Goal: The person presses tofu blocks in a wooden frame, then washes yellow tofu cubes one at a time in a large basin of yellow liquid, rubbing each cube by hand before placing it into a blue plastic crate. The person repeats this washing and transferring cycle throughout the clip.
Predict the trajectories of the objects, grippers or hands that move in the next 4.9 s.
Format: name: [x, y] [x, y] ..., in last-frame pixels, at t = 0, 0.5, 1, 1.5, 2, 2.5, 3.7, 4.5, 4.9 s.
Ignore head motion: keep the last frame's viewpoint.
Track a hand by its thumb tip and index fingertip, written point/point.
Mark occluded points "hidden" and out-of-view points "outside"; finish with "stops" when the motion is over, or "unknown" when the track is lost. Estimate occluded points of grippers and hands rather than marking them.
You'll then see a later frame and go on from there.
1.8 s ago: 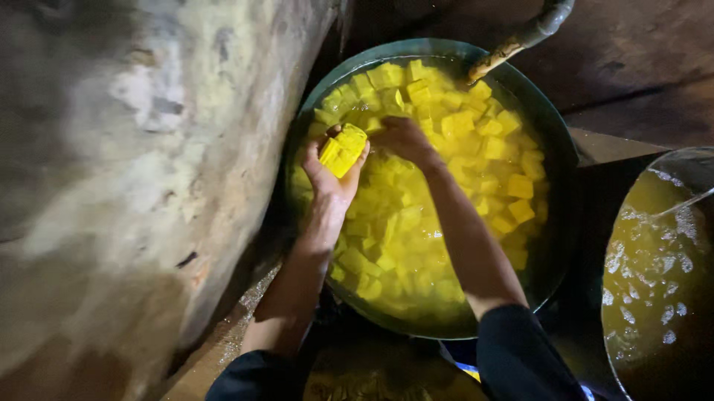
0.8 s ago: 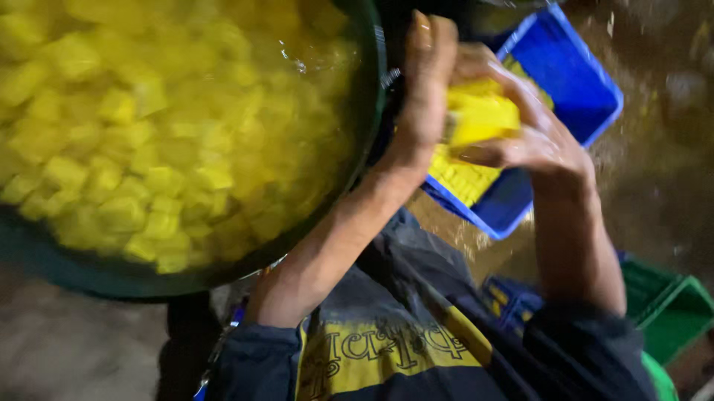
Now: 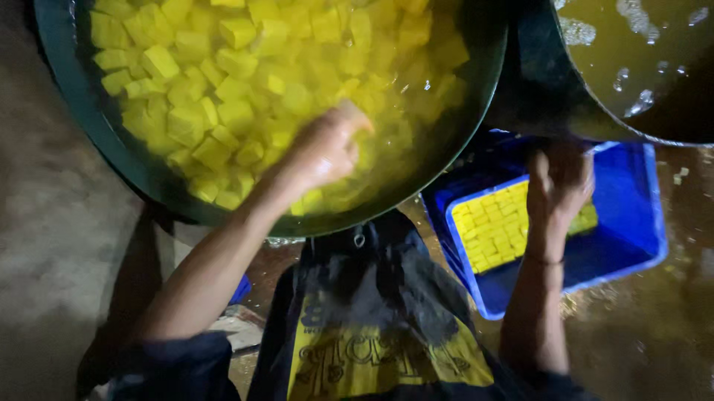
stack of yellow tofu cubes: hidden hidden hidden [289, 7] outside [149, 66] [450, 133] hidden hidden
left hand: [360, 136]/[356, 119] [394, 124]/[392, 120] [367, 80]/[367, 85] [297, 7]/outside outside [119, 83]/[113, 50] [437, 63]/[481, 49] [466, 211]/[470, 182] [311, 153]/[303, 154]
right hand: [521, 160]/[527, 153] [414, 113]/[415, 94] outside outside outside [223, 47]/[222, 29] [441, 158]/[476, 60] [474, 204]/[482, 202] [383, 113]/[373, 102]

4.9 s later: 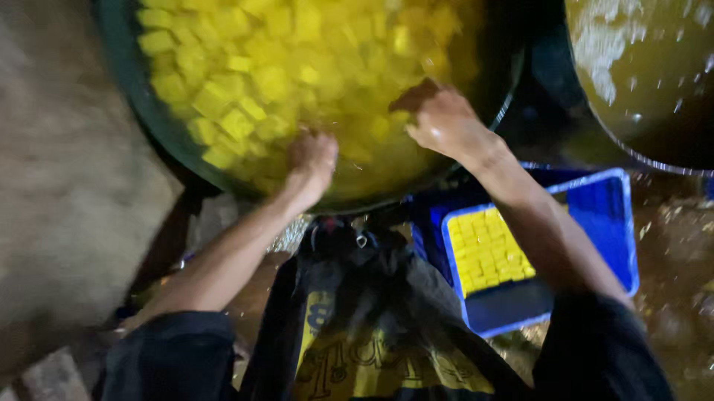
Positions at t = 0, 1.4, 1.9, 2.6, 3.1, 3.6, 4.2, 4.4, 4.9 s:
stack of yellow tofu cubes: hidden outside [256, 18] [208, 49] [340, 44] [559, 249] hidden hidden hidden
left hand: [329, 155]/[321, 154] outside [221, 21]/outside [174, 43]/[180, 27] [325, 19]/[348, 5] [574, 169]/[563, 140] [412, 93]/[401, 54] [345, 155]/[350, 148] [342, 118]/[343, 117]
right hand: [408, 125]/[401, 114] outside outside [243, 44]/[229, 30] [336, 43]/[339, 7] [547, 238]/[553, 206] [453, 210]/[472, 210] [498, 151]/[512, 142] [415, 91]/[422, 82]

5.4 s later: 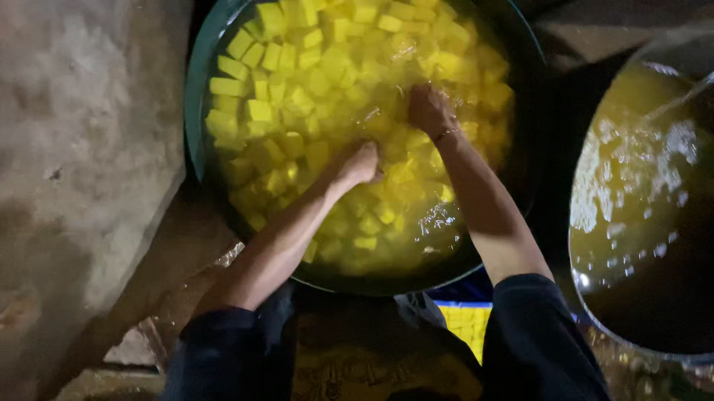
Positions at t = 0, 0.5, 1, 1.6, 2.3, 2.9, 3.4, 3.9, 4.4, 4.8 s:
stack of yellow tofu cubes: hidden [380, 130] [378, 117] [274, 108] [248, 116] [402, 171] [466, 370] hidden hidden hidden
left hand: [376, 173]/[377, 155] [368, 117]/[384, 119] [361, 103]/[364, 89] [237, 98]/[252, 78] [212, 106]/[222, 87] [390, 140]/[413, 131] [497, 326]/[487, 299] [457, 329]/[461, 300] [362, 182]/[364, 185] [379, 158]/[379, 151]
right hand: [396, 106]/[403, 97] [432, 102]/[432, 94] [392, 136]/[395, 120] [288, 93]/[285, 83] [287, 166]/[292, 144] [395, 192]/[423, 157] [472, 366]/[471, 345] [395, 319]/[404, 323] [397, 205]/[399, 179] [389, 158]/[384, 152]

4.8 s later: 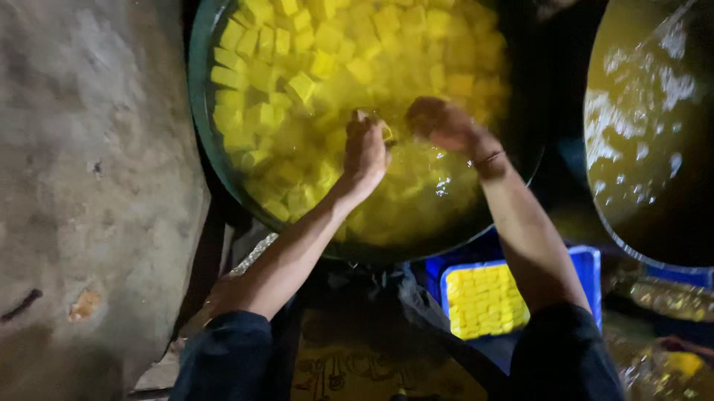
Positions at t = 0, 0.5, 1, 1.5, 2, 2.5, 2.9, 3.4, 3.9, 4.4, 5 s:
stack of yellow tofu cubes: [383, 130] [362, 91] [368, 83] [302, 85] [222, 100] [256, 96] [359, 102] [562, 257] hidden hidden hidden
left hand: [387, 137]/[385, 131] [367, 93]/[357, 72] [347, 61]/[356, 53] [270, 73]/[281, 58] [175, 105]/[188, 76] [219, 90]/[232, 71] [340, 82]/[358, 71] [552, 215]/[565, 216] [538, 197]/[532, 186] [397, 169]/[400, 157] [413, 158]/[411, 153]
right hand: [400, 132]/[395, 126] [354, 36]/[349, 19] [380, 85]/[374, 67] [301, 44]/[289, 28] [230, 99]/[234, 84] [299, 80]/[289, 73] [380, 110]/[377, 90] [546, 280]/[557, 224] [448, 267]/[450, 278] [492, 262]/[511, 272] [453, 125]/[455, 102]

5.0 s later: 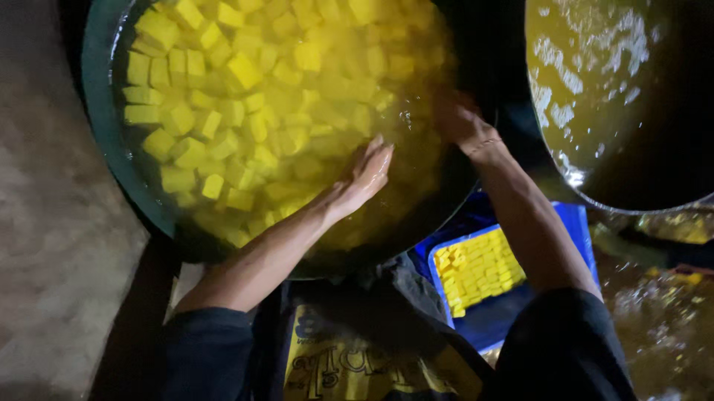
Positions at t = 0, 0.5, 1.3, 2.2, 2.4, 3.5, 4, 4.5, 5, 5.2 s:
stack of yellow tofu cubes: hidden hidden [338, 63] [217, 71] [235, 71] [516, 216] hidden hidden hidden hidden
left hand: [385, 147]/[384, 141] [398, 109]/[394, 97] [307, 51]/[317, 41] [176, 79]/[192, 50] [192, 70]/[208, 45] [498, 177]/[497, 157] [459, 236]/[448, 228] [411, 200]/[408, 181] [347, 175]/[344, 168] [359, 156]/[353, 145]
right hand: [420, 105]/[418, 81] [359, 8]/outside [352, 66]/[352, 51] [308, 54]/[314, 38] [295, 53]/[302, 36] [514, 243]/[522, 188] [463, 271]/[467, 279] [473, 244]/[489, 248] [396, 150]/[403, 134] [404, 142]/[402, 127]

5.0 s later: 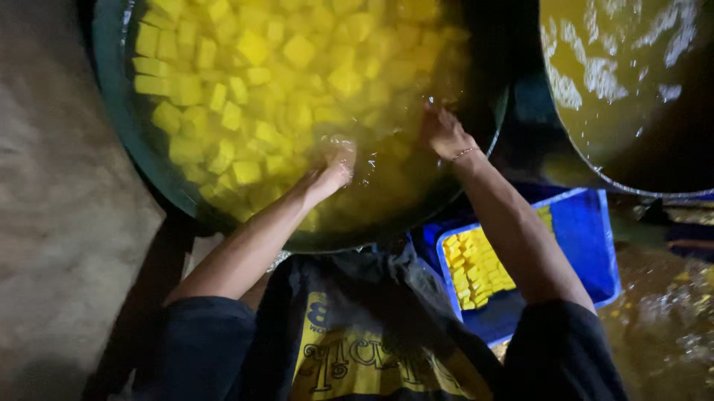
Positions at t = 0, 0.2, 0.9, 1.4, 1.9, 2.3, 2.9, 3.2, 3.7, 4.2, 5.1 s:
stack of yellow tofu cubes: hidden hidden [347, 73] [354, 49] [301, 36] [284, 34] [319, 36] [401, 67] [563, 278] hidden hidden
left hand: [355, 162]/[352, 155] [366, 142]/[360, 131] [349, 72]/[345, 53] [330, 29]/[342, 24] [266, 30]/[277, 6] [248, 22]/[258, 3] [296, 27]/[299, 3] [368, 40]/[395, 28] [579, 237]/[560, 214] [529, 174]/[524, 151] [328, 121]/[324, 129]
right hand: [405, 136]/[412, 120] [412, 128]/[410, 112] [371, 29]/[358, 8] [357, 51]/[354, 23] outside outside [334, 53]/[334, 26] [391, 82]/[417, 12] [580, 277]/[553, 240] [456, 214]/[466, 224] [410, 101]/[414, 85]

